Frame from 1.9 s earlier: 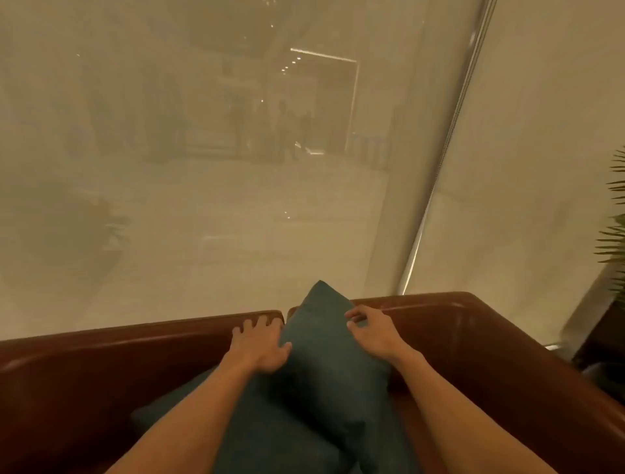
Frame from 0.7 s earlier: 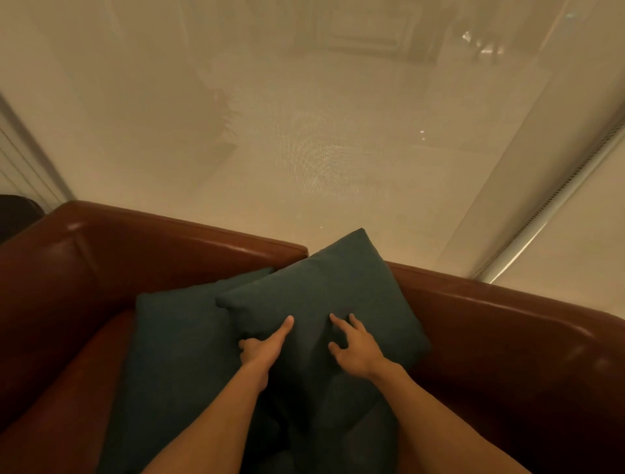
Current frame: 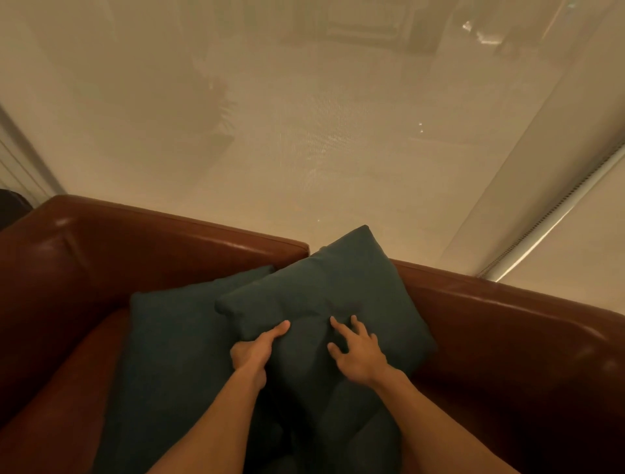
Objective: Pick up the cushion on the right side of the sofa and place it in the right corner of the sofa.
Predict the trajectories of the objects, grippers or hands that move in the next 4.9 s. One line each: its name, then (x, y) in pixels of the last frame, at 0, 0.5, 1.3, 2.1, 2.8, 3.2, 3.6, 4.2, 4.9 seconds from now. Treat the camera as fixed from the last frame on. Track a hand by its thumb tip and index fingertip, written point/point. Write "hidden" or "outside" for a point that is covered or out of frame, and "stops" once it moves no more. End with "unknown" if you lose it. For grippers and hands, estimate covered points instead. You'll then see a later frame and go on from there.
large teal cushion: (330, 321) (328, 319) (319, 322) (389, 392) outside outside outside outside outside
left hand: (291, 323)/(261, 339) (290, 325)/(282, 339) (237, 305)/(224, 299) (323, 307)/(308, 281) (556, 333)/(511, 314) (611, 375)/(580, 363) outside (611, 465)/(603, 455) (357, 464)/(359, 457)
right hand: (328, 342)/(332, 316) (343, 339)/(344, 321) (472, 286)/(494, 283) (613, 446)/(616, 442) outside outside outside outside outside/(432, 473)

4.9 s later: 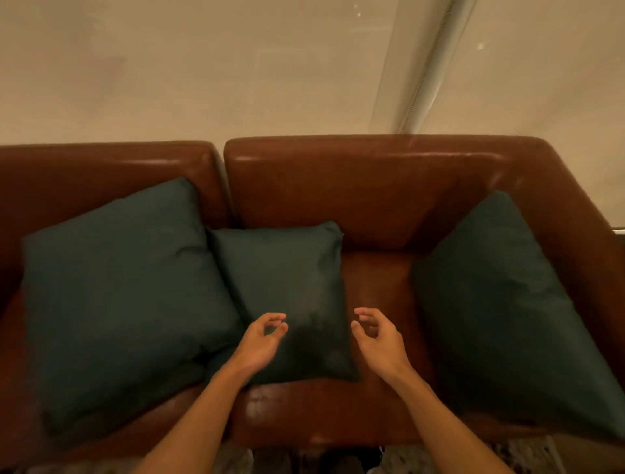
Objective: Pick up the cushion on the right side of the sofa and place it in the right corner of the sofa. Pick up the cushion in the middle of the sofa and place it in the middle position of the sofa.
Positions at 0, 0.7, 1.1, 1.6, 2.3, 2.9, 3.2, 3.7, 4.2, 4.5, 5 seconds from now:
small square teal cushion: (288, 298) (288, 298) (285, 313) (315, 336) (323, 297) (338, 254) (353, 244) (353, 246) (373, 237) stops
left hand: (285, 326)/(288, 320) (231, 359)/(208, 376) (239, 359)/(235, 375) (251, 394)/(250, 385) (230, 271)/(232, 275) (263, 194)/(254, 176) (288, 163)/(283, 146) (312, 178)/(308, 162) (241, 207)/(241, 190) (138, 252)/(142, 231) (77, 331)/(81, 290)
right hand: (352, 324)/(353, 312) (310, 352)/(336, 348) (316, 378)/(327, 381) (378, 361)/(380, 367) (393, 285)/(399, 275) (424, 205)/(424, 202) (448, 163)/(452, 158) (435, 164)/(432, 155) (349, 168)/(340, 162) (251, 207)/(240, 206) (166, 298)/(203, 286)

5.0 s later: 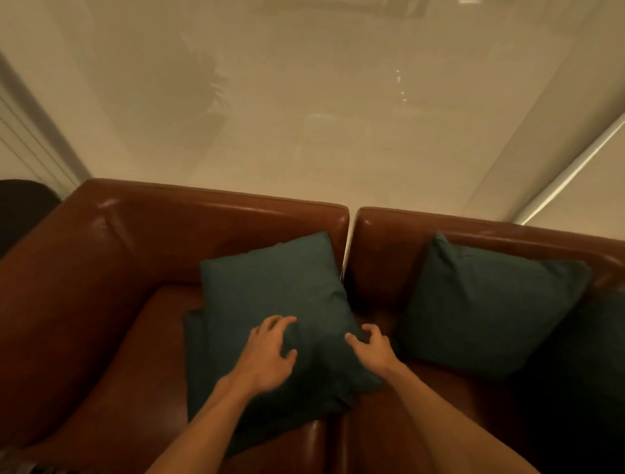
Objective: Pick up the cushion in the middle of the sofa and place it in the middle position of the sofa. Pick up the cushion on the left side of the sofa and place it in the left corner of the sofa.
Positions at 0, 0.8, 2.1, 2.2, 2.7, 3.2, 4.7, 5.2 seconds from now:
large teal cushion with zipper: (278, 323) (261, 324) (219, 289) (207, 284) (121, 297) (84, 329) (99, 318) (99, 318)
rectangular teal cushion: (200, 371) (200, 371) (200, 371) (200, 371) (200, 371) (200, 371) (200, 371) (248, 353)
left hand: (296, 350)/(292, 316) (319, 400)/(309, 330) (140, 326)/(149, 287) (104, 324)/(119, 286) outside outside (202, 416)/(196, 399) unknown
right hand: (344, 335)/(361, 330) (329, 372)/(335, 382) (227, 251)/(252, 277) (213, 257)/(239, 273) (117, 252)/(109, 260) (66, 280)/(39, 283) (319, 389)/(312, 384) (330, 379)/(346, 391)

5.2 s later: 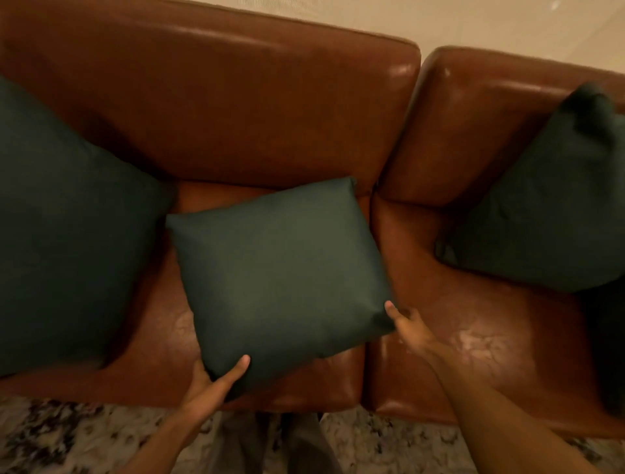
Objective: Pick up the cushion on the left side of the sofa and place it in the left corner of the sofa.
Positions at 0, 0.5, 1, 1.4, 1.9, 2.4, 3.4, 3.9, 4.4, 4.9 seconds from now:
large teal cushion with zipper: (63, 235) (63, 235) (63, 235) (63, 235) (63, 235) (63, 235) (63, 235) (63, 235) (56, 237) (54, 249)
rectangular teal cushion: (281, 279) (285, 275) (302, 240) (348, 195) (378, 179) stops
right hand: (385, 301)/(398, 311) (386, 282)/(382, 300) (424, 241)/(424, 245) (518, 142)/(508, 165) (465, 164)/(463, 156) (450, 166)/(438, 157) (128, 173)/(113, 168) outside outside outside

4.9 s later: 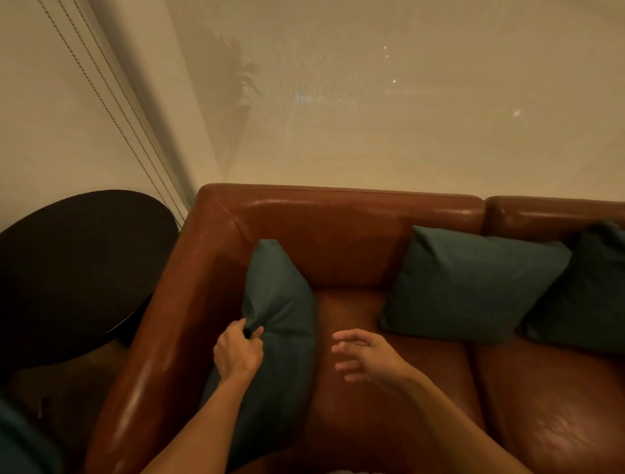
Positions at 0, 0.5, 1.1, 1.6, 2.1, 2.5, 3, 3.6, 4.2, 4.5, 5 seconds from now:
large teal cushion with zipper: (269, 347) (283, 278) (319, 280) (353, 285) (322, 331) (323, 296) (303, 311) (251, 339) (263, 332) (264, 331) (254, 363)
left hand: (258, 326)/(249, 324) (250, 283)/(244, 275) (244, 285)/(237, 272) (258, 265)/(206, 219) (330, 276)/(322, 247) (292, 271)/(284, 248) (222, 329)/(200, 294) (215, 426)/(187, 412) (240, 373)/(201, 351) (223, 382)/(224, 379) (205, 438)/(201, 420)
right hand: (338, 344)/(334, 337) (358, 283)/(363, 275) (423, 234)/(408, 243) (366, 246)/(371, 250) (349, 291)/(358, 289) (430, 286)/(458, 290) (387, 213)/(390, 220) (264, 247)/(272, 235) (265, 332)/(290, 307) (262, 340)/(283, 316) (255, 391)/(266, 360)

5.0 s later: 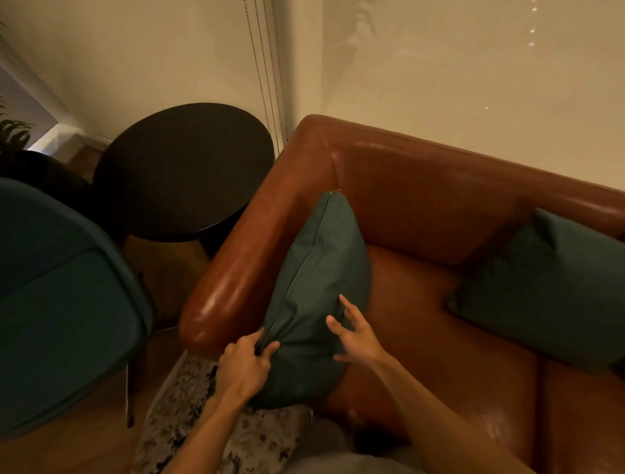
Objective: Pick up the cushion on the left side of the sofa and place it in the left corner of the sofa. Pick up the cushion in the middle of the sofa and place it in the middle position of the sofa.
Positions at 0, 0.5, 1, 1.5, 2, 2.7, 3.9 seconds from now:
large teal cushion with zipper: (314, 298) (311, 304) (308, 262) stops
rectangular teal cushion: (552, 288) (552, 288) (552, 288) (552, 288) (552, 288) (542, 288) (585, 301)
left hand: (277, 339)/(274, 324) (289, 314)/(271, 291) (399, 271)/(415, 262) (566, 278)/(590, 267) outside (595, 279)/(584, 245) outside
right hand: (327, 317)/(339, 295) (338, 321)/(343, 305) (482, 313)/(475, 303) outside outside outside outside

